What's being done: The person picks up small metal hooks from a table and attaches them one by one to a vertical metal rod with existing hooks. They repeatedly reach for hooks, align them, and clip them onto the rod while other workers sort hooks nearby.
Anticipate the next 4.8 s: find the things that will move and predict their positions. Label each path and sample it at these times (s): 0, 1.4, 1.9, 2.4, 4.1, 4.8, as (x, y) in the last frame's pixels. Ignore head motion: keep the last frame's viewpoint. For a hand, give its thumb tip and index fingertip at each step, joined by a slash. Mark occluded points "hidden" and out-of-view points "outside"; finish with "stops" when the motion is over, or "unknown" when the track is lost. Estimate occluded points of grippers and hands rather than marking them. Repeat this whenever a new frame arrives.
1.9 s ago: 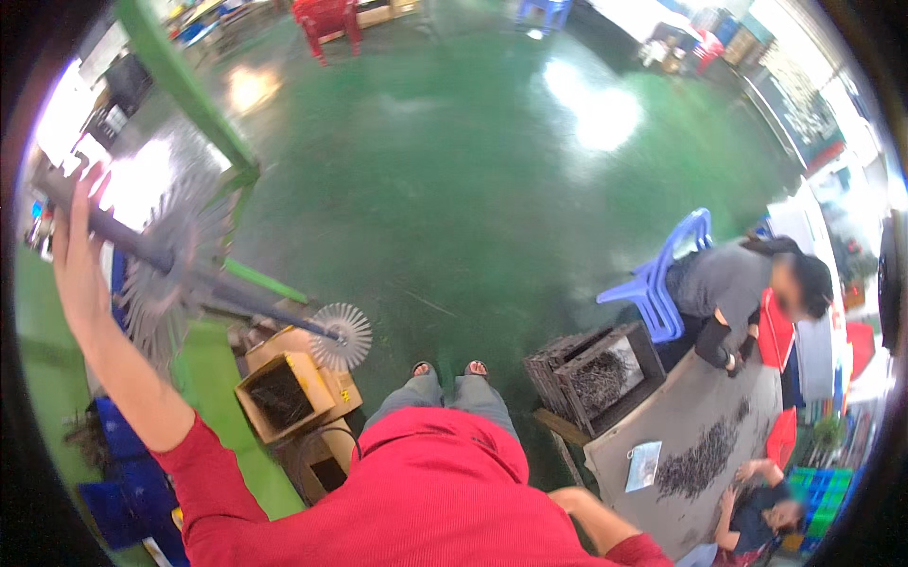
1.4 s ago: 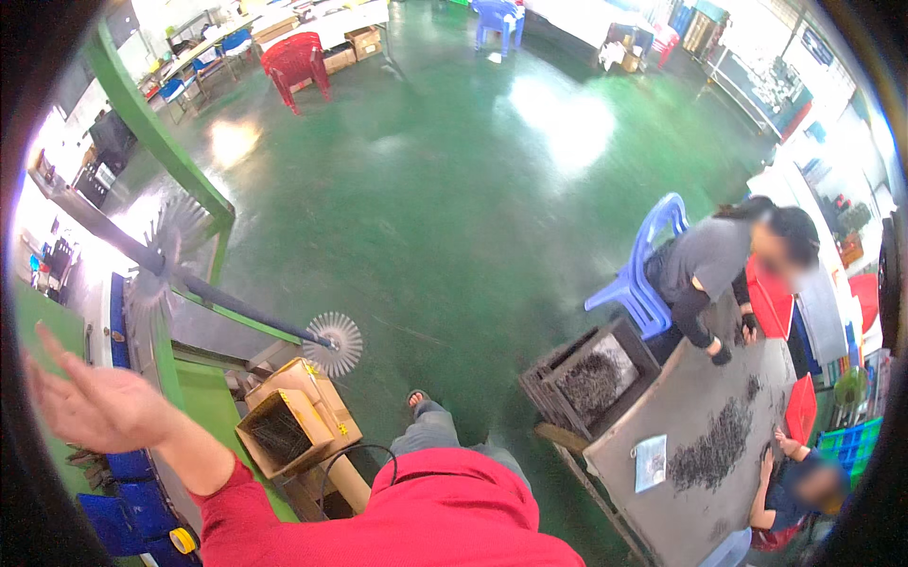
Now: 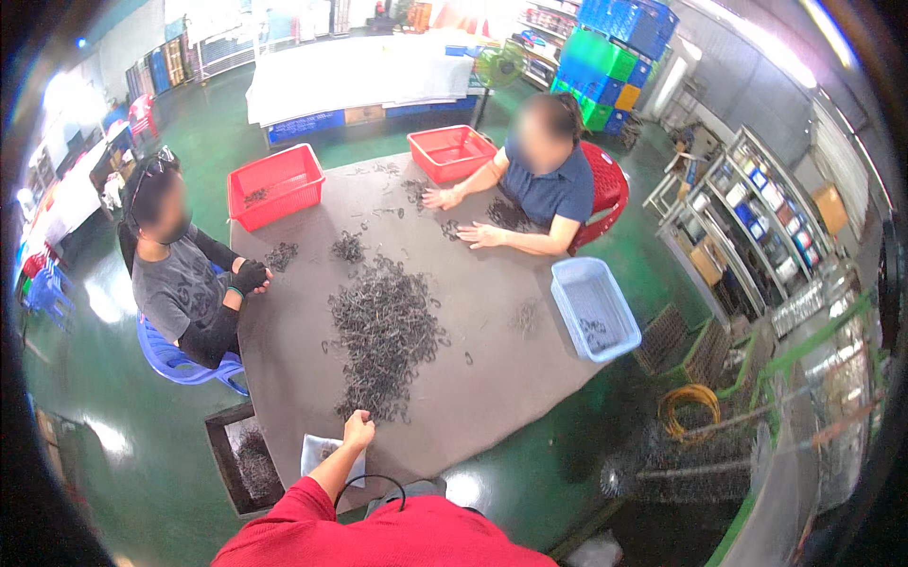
light blue flat pouch: (326, 459) (326, 459) (326, 459) hidden (335, 460) (349, 459)
pile of small black hooks: (383, 329) (382, 310) (391, 313) (399, 312) (391, 344) (391, 344)
left hand: (370, 421)/(365, 413) (375, 329)/(352, 331) (407, 417)/(423, 405) (420, 354)/(426, 338) (329, 465)/(309, 468) (322, 486)/(316, 488)
right hand: (507, 499)/(504, 498) (604, 445)/(603, 452) (579, 500)/(584, 499) (769, 468)/(778, 474) unknown

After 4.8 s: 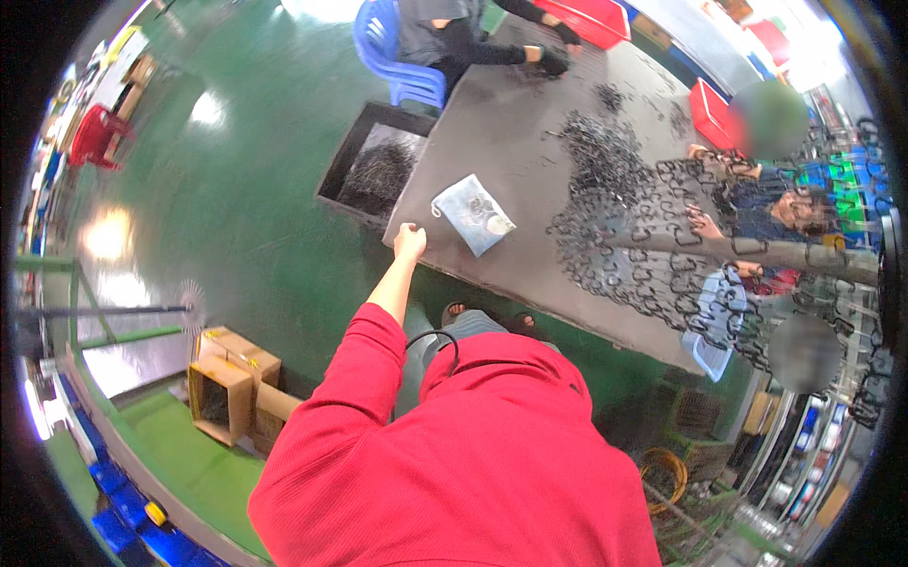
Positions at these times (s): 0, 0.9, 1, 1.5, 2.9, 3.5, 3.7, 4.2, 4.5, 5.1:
metal rack rod loaded with black hooks: hidden hidden (714, 68) (700, 79) (592, 30) (607, 39) (611, 42) (613, 38) (628, 47) (610, 44)
left hand: (423, 229)/(413, 227) (333, 268)/(315, 247) (313, 295)/(275, 258) unknown

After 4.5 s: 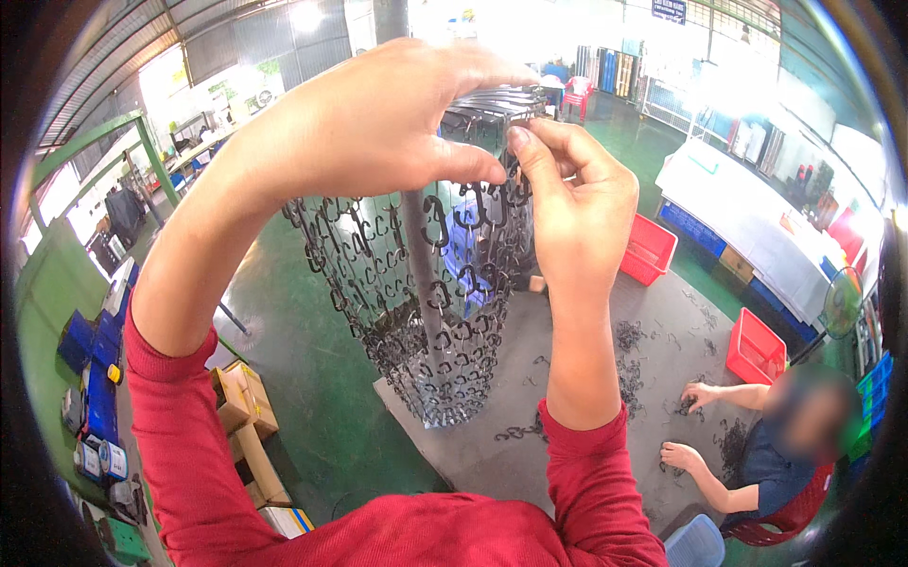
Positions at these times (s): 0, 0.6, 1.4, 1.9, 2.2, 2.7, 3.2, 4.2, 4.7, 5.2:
metal rack rod loaded with black hooks: (423, 269) (430, 261) (418, 260) (425, 258) (431, 259) (426, 267) (433, 264) (429, 263) (439, 253) (424, 265)
left hand: (485, 163)/(523, 78) (468, 191)/(520, 106) (514, 147)/(506, 65) (457, 169)/(508, 94) (480, 166)/(532, 97) (527, 183)/(530, 79) (478, 186)/(537, 94) (490, 159)/(540, 81) (483, 186)/(526, 98) (482, 195)/(535, 107)
right hand: (527, 136)/(527, 134) (537, 136)/(531, 129) (638, 194)/(642, 179) (521, 132)/(510, 121) (540, 126)/(531, 115) (659, 207)/(661, 198) (547, 130)/(530, 125) (658, 193)/(667, 184) (539, 131)/(524, 122) (555, 131)/(540, 123)

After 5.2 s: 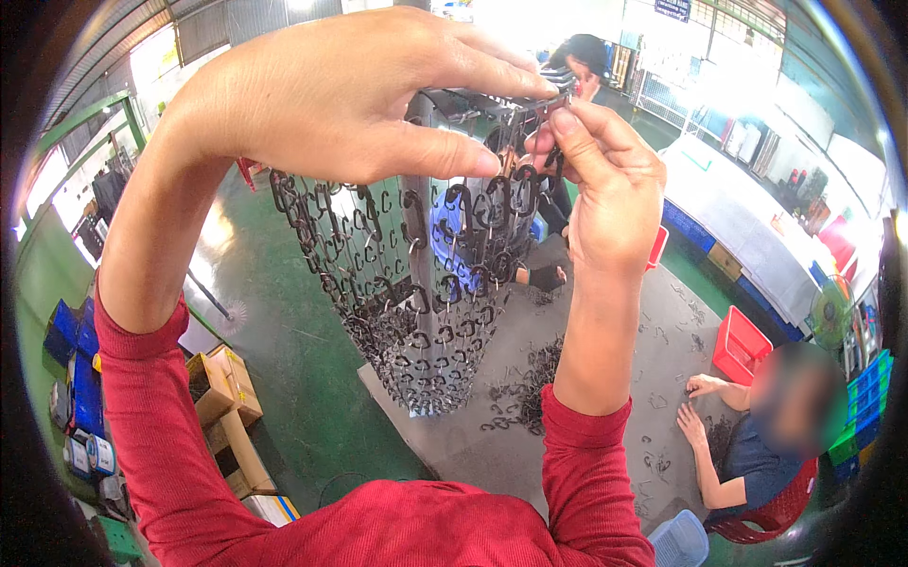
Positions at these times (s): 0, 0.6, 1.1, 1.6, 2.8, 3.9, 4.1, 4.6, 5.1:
metal rack rod loaded with black hooks: (418, 255) (404, 270) (421, 252) (423, 259) (408, 252) (447, 232) (450, 230) (439, 230) (407, 253)
left hand: (489, 178)/(549, 85) (516, 140)/(533, 57) (466, 150)/(529, 81) (491, 152)/(543, 84) (452, 139)/(513, 78) (474, 156)/(542, 80) (489, 144)/(548, 83) (480, 125)/(539, 72) (477, 121)/(513, 57)
right hand: (566, 114)/(550, 104) (659, 221)/(666, 200) (536, 116)/(518, 103) (580, 118)/(563, 108) (532, 102)/(515, 98) (549, 125)/(526, 120) (557, 122)/(538, 116) (623, 148)/(608, 138) (565, 133)/(552, 116)

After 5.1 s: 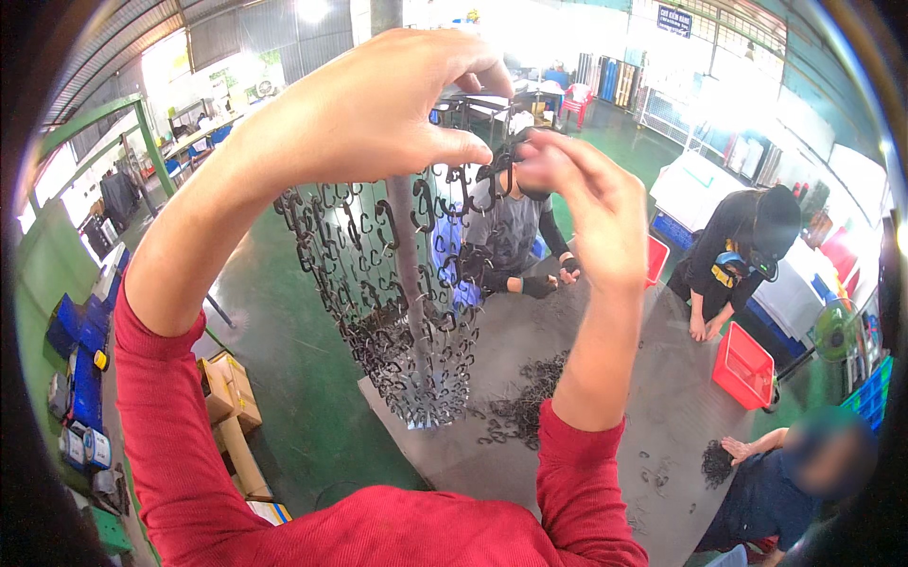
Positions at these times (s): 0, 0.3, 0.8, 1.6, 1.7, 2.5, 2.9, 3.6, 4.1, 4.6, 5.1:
left hand: (473, 147)/(509, 86) (445, 166)/(492, 99) (463, 160)/(513, 103) (503, 158)/(513, 85) (500, 160)/(517, 91) (474, 162)/(521, 101) (471, 170)/(520, 107) (450, 166)/(499, 104) (473, 169)/(525, 113) (468, 152)/(516, 91) (479, 159)/(510, 93)
right hand: (558, 157)/(547, 141) (505, 132)/(490, 125) (541, 133)/(528, 125) (534, 142)/(522, 129) (530, 140)/(517, 127) (543, 131)/(531, 126) (539, 142)/(516, 142) (531, 140)/(511, 136) (558, 144)/(536, 138) (644, 220)/(643, 211) (520, 124)/(505, 115)

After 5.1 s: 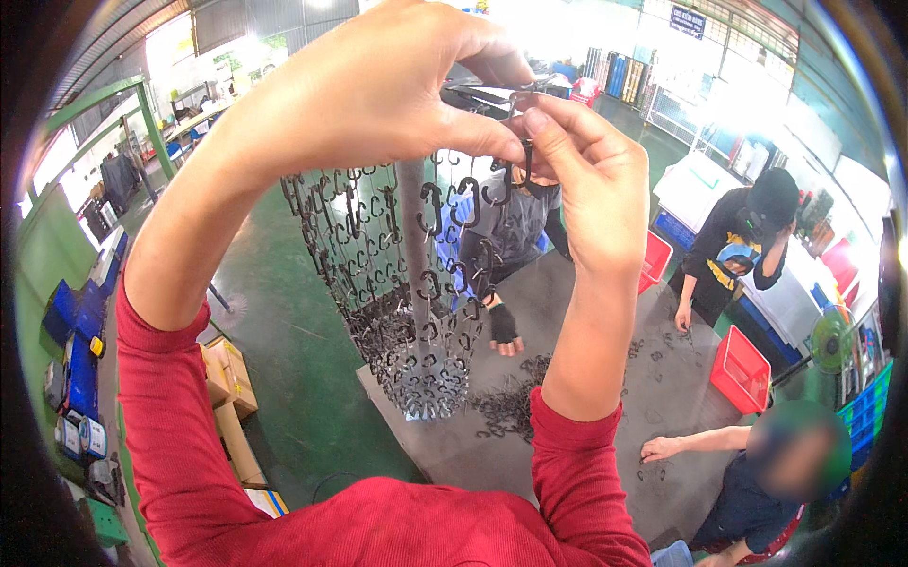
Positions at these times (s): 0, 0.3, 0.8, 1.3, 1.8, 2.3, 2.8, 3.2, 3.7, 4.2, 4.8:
metal rack rod loaded with black hooks: (414, 255) (422, 249) (430, 246) (431, 258) (405, 261) (418, 257) (427, 258) (427, 265) (436, 268) (434, 271) (439, 264)
left hand: (499, 149)/(532, 80) (483, 160)/(522, 77) (489, 148)/(534, 82) (494, 154)/(547, 88) (504, 126)/(500, 42) (481, 144)/(536, 84) (500, 140)/(549, 87) (545, 152)/(542, 62) (508, 153)/(553, 95) (523, 161)/(567, 101) (549, 169)/(595, 107)
right hand: (540, 114)/(523, 104) (530, 116)/(511, 110) (538, 116)/(519, 109) (591, 128)/(572, 118) (618, 202)/(623, 186) (528, 112)/(510, 105) (586, 124)/(573, 115) (643, 212)/(650, 195) (553, 126)/(535, 120) (569, 128)/(560, 117) (585, 127)/(571, 118)

